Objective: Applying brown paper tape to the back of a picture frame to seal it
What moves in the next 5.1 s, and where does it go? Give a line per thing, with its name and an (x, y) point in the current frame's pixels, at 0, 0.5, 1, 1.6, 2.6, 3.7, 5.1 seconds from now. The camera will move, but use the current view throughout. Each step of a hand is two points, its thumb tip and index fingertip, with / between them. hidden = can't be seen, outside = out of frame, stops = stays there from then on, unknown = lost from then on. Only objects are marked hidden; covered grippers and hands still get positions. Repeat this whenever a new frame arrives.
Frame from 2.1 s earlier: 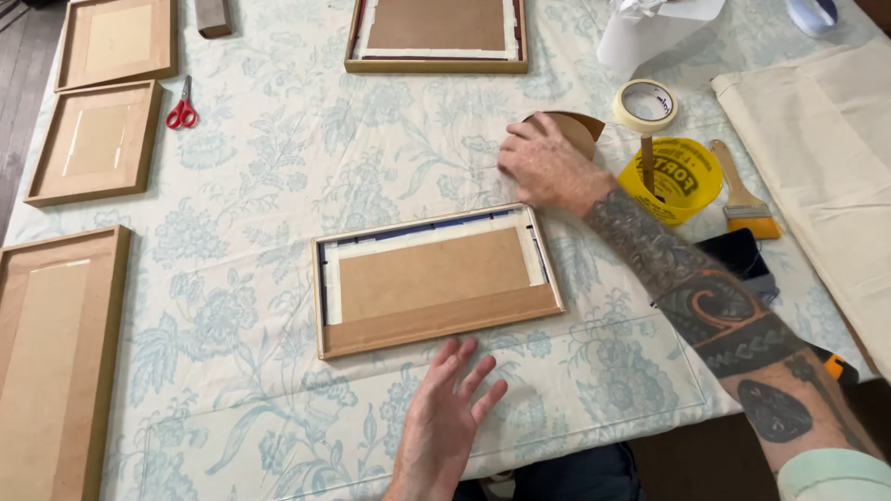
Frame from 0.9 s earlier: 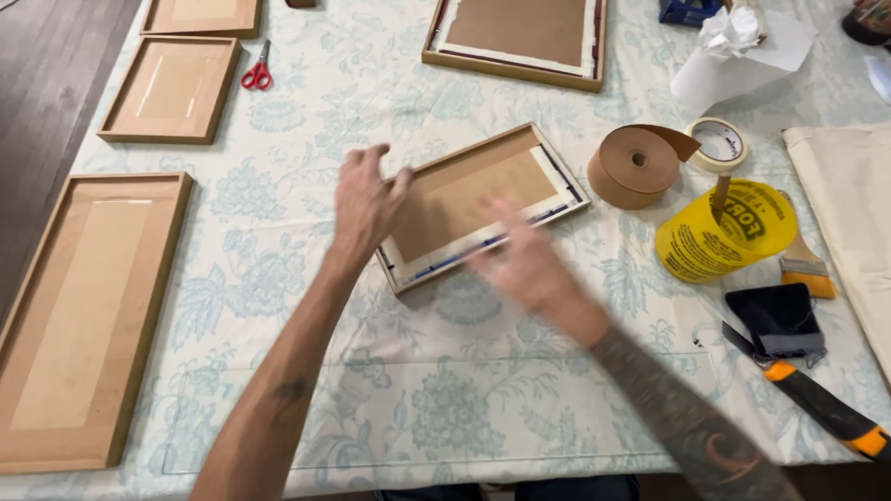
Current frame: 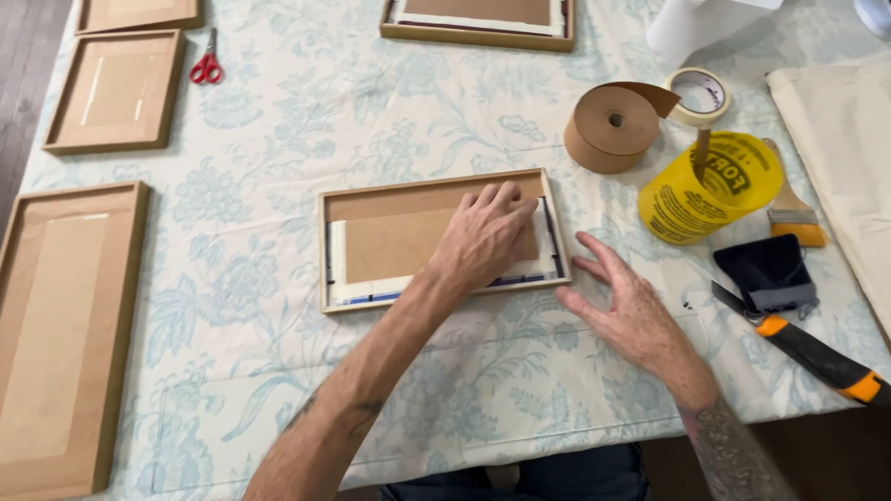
small rectangular wooden picture frame: (440, 239) (440, 241) (425, 241) (417, 244) (428, 243) (434, 245) (410, 245)
dark navy cloth: (767, 273) (767, 273) (767, 273) (767, 273) (767, 273) (767, 273) (385, 205)
left hand: (523, 229)/(530, 214) (534, 228)/(534, 216) (370, 286)/(329, 240) (384, 293)/(316, 235) (386, 299)/(305, 236) (324, 256)/(318, 219) (358, 319)/(323, 234)
right hand: (558, 301)/(577, 233) (565, 289)/(580, 227) (482, 246)/(491, 194) (347, 249)/(307, 215) (354, 236)/(314, 203) (347, 224)/(329, 213) (347, 221)/(339, 212)

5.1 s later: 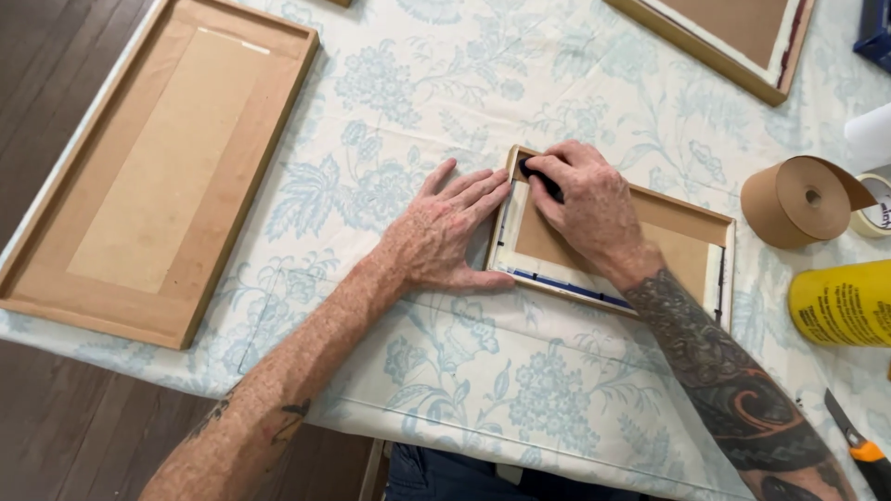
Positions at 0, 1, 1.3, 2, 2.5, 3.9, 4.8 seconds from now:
small rectangular wooden picture frame: (613, 237) (615, 242) (614, 243) (618, 243) (622, 251) stops
dark navy cloth: (540, 175) (561, 179) (549, 179) (520, 180) hidden (869, 410) (867, 410)
left hand: (512, 284)/(514, 182) (516, 287)/(514, 184) (516, 288)/(516, 185) (513, 288)/(520, 190) (519, 290)/(528, 194) (728, 285)/(756, 248) (809, 264)/(837, 164)
right hand: (531, 179)/(528, 166) (552, 186)/(548, 174) (525, 190)/(527, 196) (536, 190)/(534, 189) (528, 178)/(530, 177) outside outside

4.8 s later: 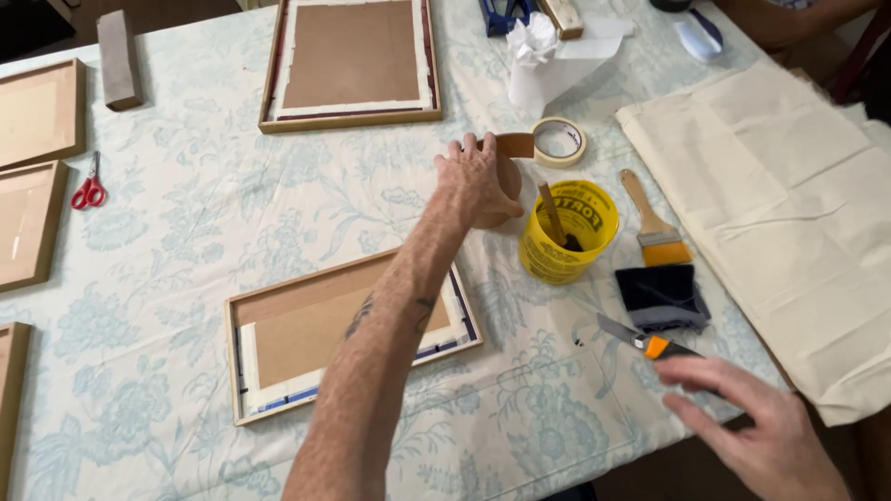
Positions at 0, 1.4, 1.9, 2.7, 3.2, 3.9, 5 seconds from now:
roll of brown paper tape: (489, 188) (430, 294) (419, 337) (422, 323) (436, 320) (426, 329) (555, 298)
strip of brown paper tape: hidden hidden (274, 366) (307, 376) (309, 379) (299, 383) (353, 373)
left hand: (523, 216)/(487, 135) (439, 315)/(364, 246) (231, 373)/(264, 344) (264, 406)/(257, 399) (237, 423)/(240, 405) (234, 427)/(237, 419) (231, 442)/(232, 423)
right hand: (669, 407)/(658, 375) (404, 346)/(454, 273) (408, 386)/(426, 312) (413, 359)/(412, 291) (428, 360)/(425, 291) (420, 365)/(412, 306) (557, 330)/(544, 275)

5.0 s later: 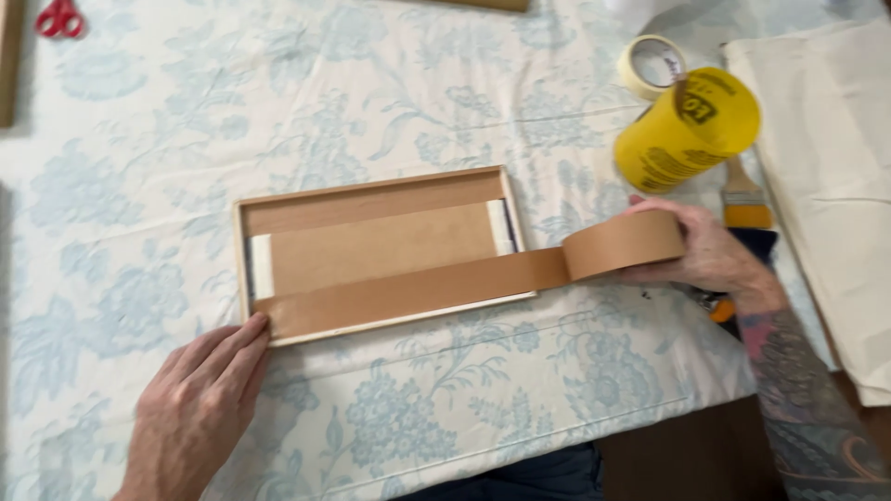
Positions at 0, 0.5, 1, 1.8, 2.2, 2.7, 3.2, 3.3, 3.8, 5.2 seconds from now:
roll of brown paper tape: (622, 244) (650, 238) (634, 246) (639, 240) stops
strip of brown paper tape: (406, 294) (415, 295) (388, 302) (375, 303) (387, 301) (390, 301) (393, 298) (394, 297) (410, 290) (372, 295)
left hand: (265, 352)/(267, 332) (252, 362)/(267, 334) (257, 352)/(257, 351) (263, 334)/(253, 341) (267, 330)/(267, 322) (265, 334)/(270, 317) (260, 339)/(254, 343) (260, 334)/(253, 343) (321, 298)/(310, 304) (461, 310)/(484, 277)
right hand: (630, 278)/(624, 217) (656, 275)/(650, 216) (635, 278)/(624, 211) (488, 296)/(491, 293) (514, 293)/(514, 280) (521, 287)/(514, 276) (520, 291)/(520, 282) (521, 290)/(520, 278) (519, 286)/(519, 279) (507, 250)/(508, 249)

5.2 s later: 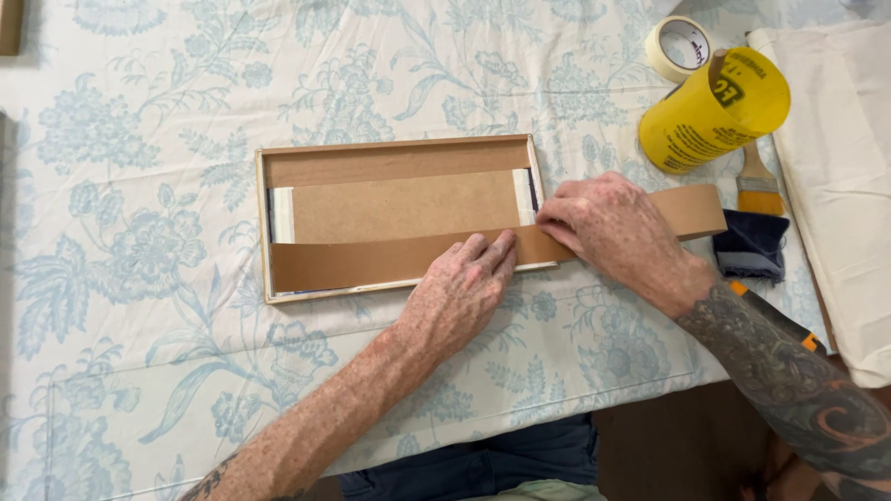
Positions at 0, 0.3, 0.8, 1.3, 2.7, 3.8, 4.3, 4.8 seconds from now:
roll of brown paper tape: (677, 213) (677, 213) (677, 213) (677, 213) (662, 241) (693, 143) stops
strip of brown paper tape: (404, 259) (403, 257) (404, 255) (401, 259) (700, 440) (681, 375) (665, 358) (667, 358)
left hand: (492, 279)/(517, 247) (490, 277)/(517, 245) (492, 278)/(517, 247) (506, 275)/(518, 253) (720, 423)/(688, 332) (719, 271)/(705, 245) (698, 239)/(690, 229) (703, 246)/(689, 223)
right hand: (545, 220)/(546, 219) (550, 242)/(556, 242) (554, 217)/(555, 218) (551, 244)/(557, 241) (724, 234)/(685, 182) (728, 264)/(720, 243) (724, 237)/(708, 225) (712, 244)/(704, 230)

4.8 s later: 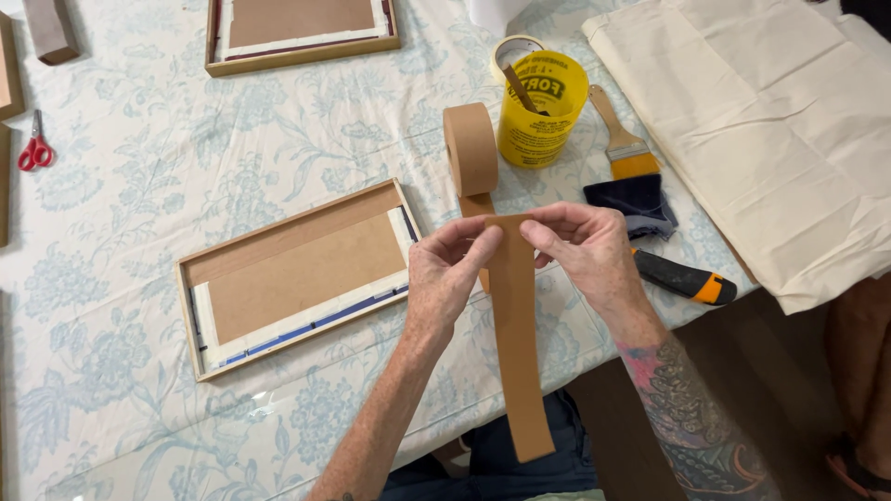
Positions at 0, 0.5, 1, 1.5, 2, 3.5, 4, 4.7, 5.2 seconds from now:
strip of brown paper tape: (517, 338) (514, 341) (511, 347) (507, 348) (519, 348) (518, 366) (520, 373) (509, 370) (522, 358)
left hand: (505, 233)/(498, 216) (504, 239)/(499, 223) (504, 233)/(503, 229) (500, 240)/(501, 235) (494, 245)/(495, 231) (515, 248)/(520, 246) (529, 255)/(518, 264) (505, 273)/(506, 266) (495, 263)/(495, 260)
right hand: (524, 227)/(522, 216) (523, 231)/(525, 220) (528, 244)/(530, 225) (554, 231)/(553, 224) (534, 235)/(533, 228) (562, 240)/(559, 236) (534, 257)/(531, 250) (623, 256)/(627, 251) (664, 308)/(667, 258)

